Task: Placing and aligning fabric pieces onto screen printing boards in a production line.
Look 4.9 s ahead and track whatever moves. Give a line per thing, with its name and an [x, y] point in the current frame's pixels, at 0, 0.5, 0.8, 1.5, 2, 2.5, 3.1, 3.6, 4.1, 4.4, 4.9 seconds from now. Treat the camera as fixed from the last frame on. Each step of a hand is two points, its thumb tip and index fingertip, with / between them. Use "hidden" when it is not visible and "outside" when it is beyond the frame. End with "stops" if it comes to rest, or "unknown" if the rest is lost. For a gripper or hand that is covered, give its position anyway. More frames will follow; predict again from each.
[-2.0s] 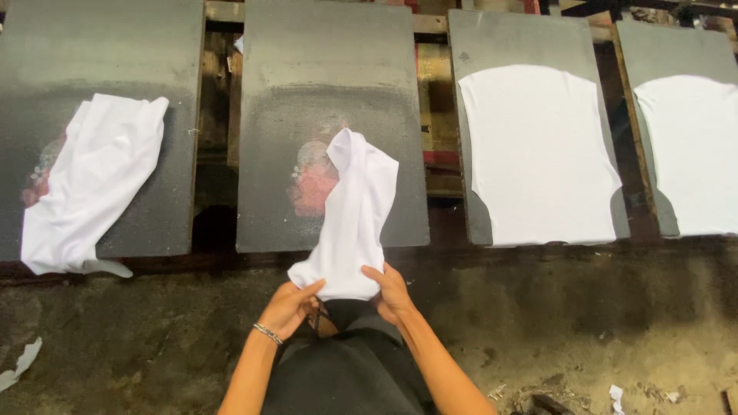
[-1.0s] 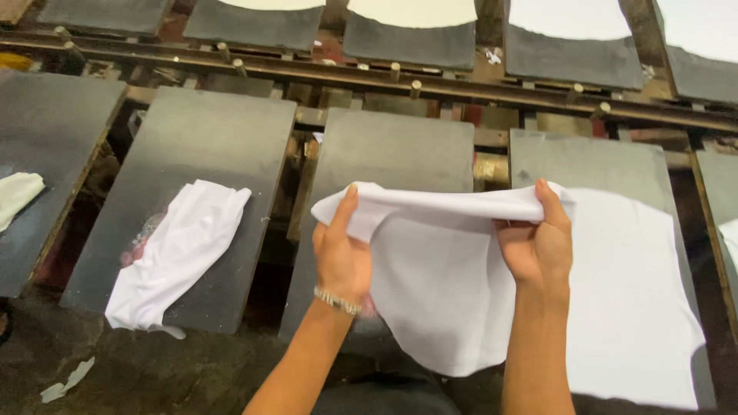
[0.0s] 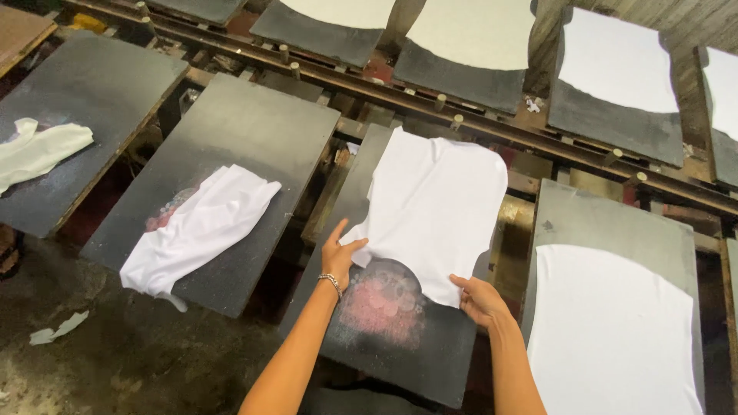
white fabric shirt panel: [432, 213] [401, 253] [394, 278] [396, 278] [394, 280] [395, 278] [396, 270] stops
white fabric shirt panel: [202, 231] [202, 231] [202, 231] [202, 231] [202, 231] [202, 231] [202, 231] [202, 231] [202, 231] [202, 231] [218, 228]
left hand: [367, 242]/[346, 224] [316, 298]/[310, 287] [300, 345]/[295, 334] [305, 311]/[299, 305] [316, 282]/[304, 283] [330, 271]/[329, 263] [390, 198]/[380, 176] [398, 242]/[387, 213] [403, 213]/[387, 185] [342, 324]/[352, 287] [127, 271]/[127, 266]
right hand: [457, 282]/[459, 280] [439, 347]/[443, 344] [433, 389]/[438, 388] [450, 356]/[462, 358] [460, 336]/[470, 342] [450, 317]/[461, 310] [431, 207]/[450, 195] [405, 244]/[435, 228] [442, 214]/[477, 207] [363, 339]/[399, 328] [138, 298]/[158, 306]

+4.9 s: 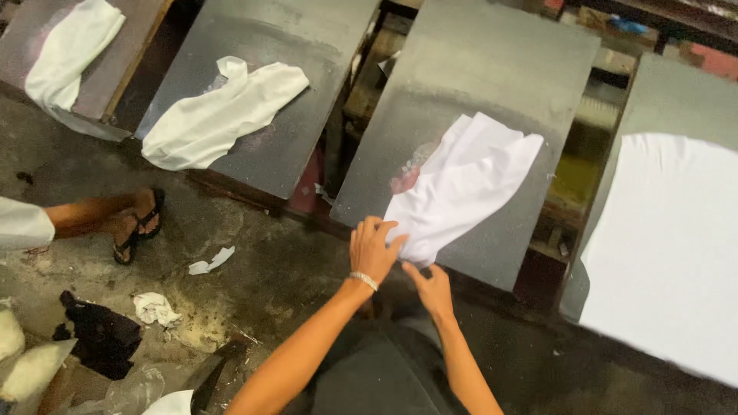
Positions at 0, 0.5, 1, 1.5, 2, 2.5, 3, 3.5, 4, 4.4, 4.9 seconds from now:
white fabric shirt panel: [461, 187] [446, 231] [535, 254] outside [514, 63] [486, 113] [460, 160] [455, 174] [457, 169] [455, 158] [459, 151]
left hand: [405, 239]/[398, 232] [369, 255]/[370, 241] [393, 125]/[396, 80] outside [446, 88]/[439, 69] [407, 164]/[400, 151] [374, 219]/[367, 200] [360, 244]/[357, 230] [378, 163]/[372, 170] [369, 157]/[361, 162] [370, 142]/[363, 141]
right hand: [410, 265]/[419, 271] [456, 289]/[441, 299] [736, 216]/[713, 195] outside [553, 126]/[570, 128] [533, 203]/[533, 207] [505, 265]/[507, 267] [489, 285]/[494, 292] [517, 223]/[524, 224] [529, 211]/[535, 220] [548, 216]/[553, 218]

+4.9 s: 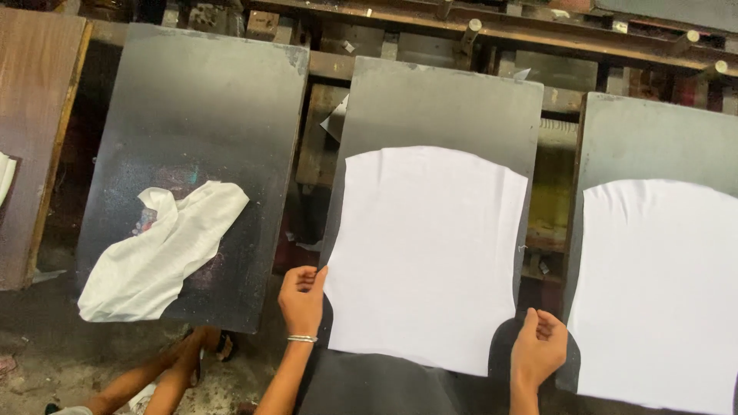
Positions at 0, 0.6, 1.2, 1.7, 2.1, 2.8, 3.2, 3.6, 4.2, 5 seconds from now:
white fabric shirt panel: [424, 259] [422, 254] [415, 256] [197, 242] stops
light grey heather fabric panel: [161, 251] [161, 251] [161, 251] [161, 251] [194, 226] [153, 246] [170, 240] [157, 233] [140, 240] [66, 225]
left hand: [329, 269]/[321, 269] [416, 180]/[382, 153] [368, 160]/[362, 155] [282, 179]/[272, 160] [86, 292]/[72, 313] outside/[7, 304] outside [69, 247]/[138, 281] [77, 245]/[107, 245] outside
right hand: [527, 308]/[532, 308] [464, 173]/[506, 159] [372, 239]/[398, 213] [344, 237]/[362, 212] [169, 345]/[188, 325] [135, 275]/[145, 266] [144, 257]/[151, 257] [114, 258]/[134, 243] [40, 311]/[63, 315] [113, 135]/[125, 121]

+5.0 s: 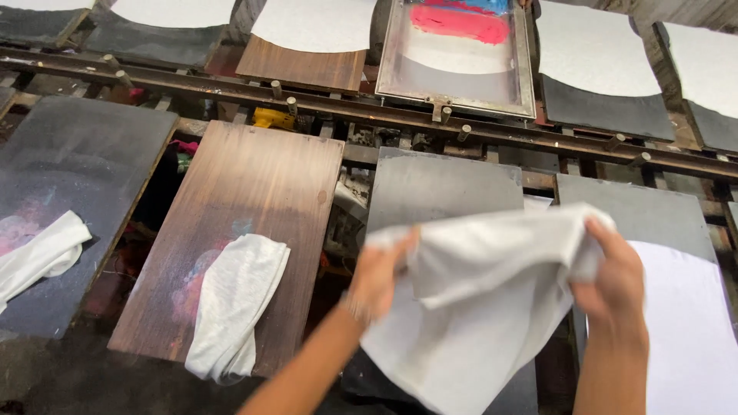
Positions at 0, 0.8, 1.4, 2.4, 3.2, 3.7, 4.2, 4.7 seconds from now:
light grey heather fabric panel: [479, 300] [442, 230] [444, 285] [434, 291] [443, 285] [449, 281] [445, 289] [446, 290]
left hand: [418, 234]/[419, 238] [391, 266]/[375, 240] [389, 364]/[390, 352] [369, 256]/[364, 247] [373, 199]/[371, 203] [381, 195]/[378, 200] [376, 245]/[364, 242] [378, 307]/[370, 313]
right hand: [592, 228]/[588, 219] [516, 298]/[516, 296] [521, 382]/[518, 387] [499, 297]/[511, 295] [525, 231]/[524, 236] [534, 231]/[532, 235] [525, 275]/[533, 276] [519, 336]/[521, 346]

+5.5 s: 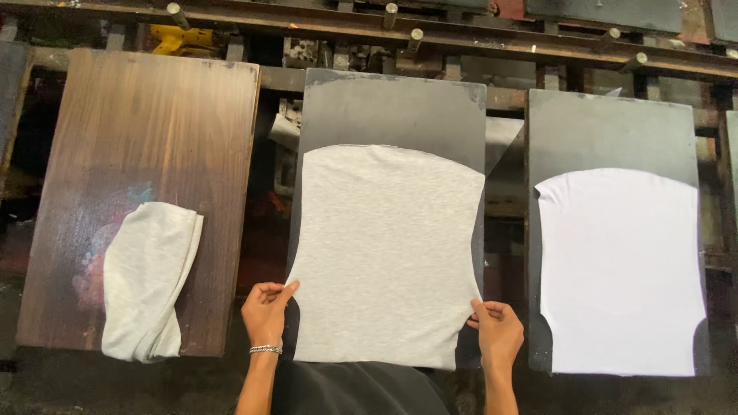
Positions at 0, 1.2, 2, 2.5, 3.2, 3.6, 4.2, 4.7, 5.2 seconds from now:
light grey heather fabric panel: [150, 280] [150, 280] [141, 276] [137, 314] outside [72, 289] [37, 83] [123, 176] [118, 240]
left hand: [296, 283]/[284, 290] [472, 331]/[483, 299] [132, 347]/[121, 343] [76, 378]/[88, 379] outside outside/[0, 220] outside [14, 248]/[26, 230] [3, 334]/[8, 312]
right hand: [476, 300]/[478, 308] [450, 381]/[438, 379] [292, 356]/[312, 342] [108, 391]/[103, 409] outside [37, 207]/[38, 194] [113, 117]/[133, 106] [176, 263]/[189, 262] [169, 341]/[188, 338]

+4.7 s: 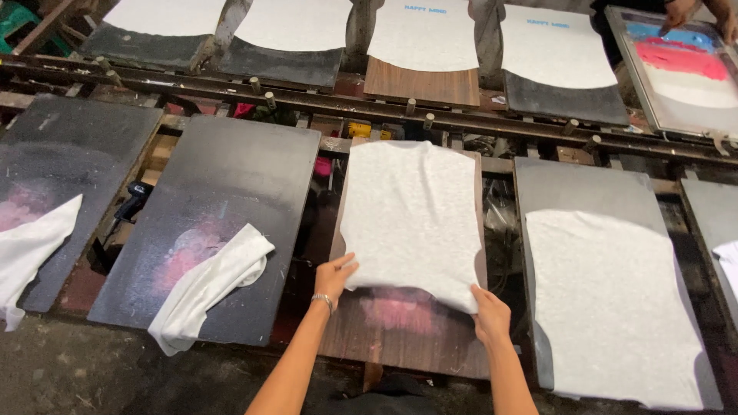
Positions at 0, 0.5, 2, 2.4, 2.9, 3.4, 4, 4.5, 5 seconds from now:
light grey heather fabric panel: [412, 221] [408, 270] stops
light grey heather fabric panel: [211, 286] [211, 286] [211, 286] [211, 286] [211, 286] [211, 286] [205, 286] [166, 303] [147, 343]
left hand: [358, 265]/[353, 254] [348, 334]/[340, 318] [336, 292]/[335, 296] [329, 290]/[320, 291] [392, 222]/[375, 203] [340, 216]/[330, 194] [154, 351]/[144, 353] [119, 338]/[135, 348] [53, 348]/[73, 352]
right hand: [473, 286]/[470, 289] [471, 353]/[473, 356] [484, 308]/[485, 313] [489, 311]/[490, 312] [417, 231]/[437, 214] [425, 200]/[446, 188] [155, 350]/[183, 349] [138, 356]/[134, 365] [218, 384]/[216, 376]

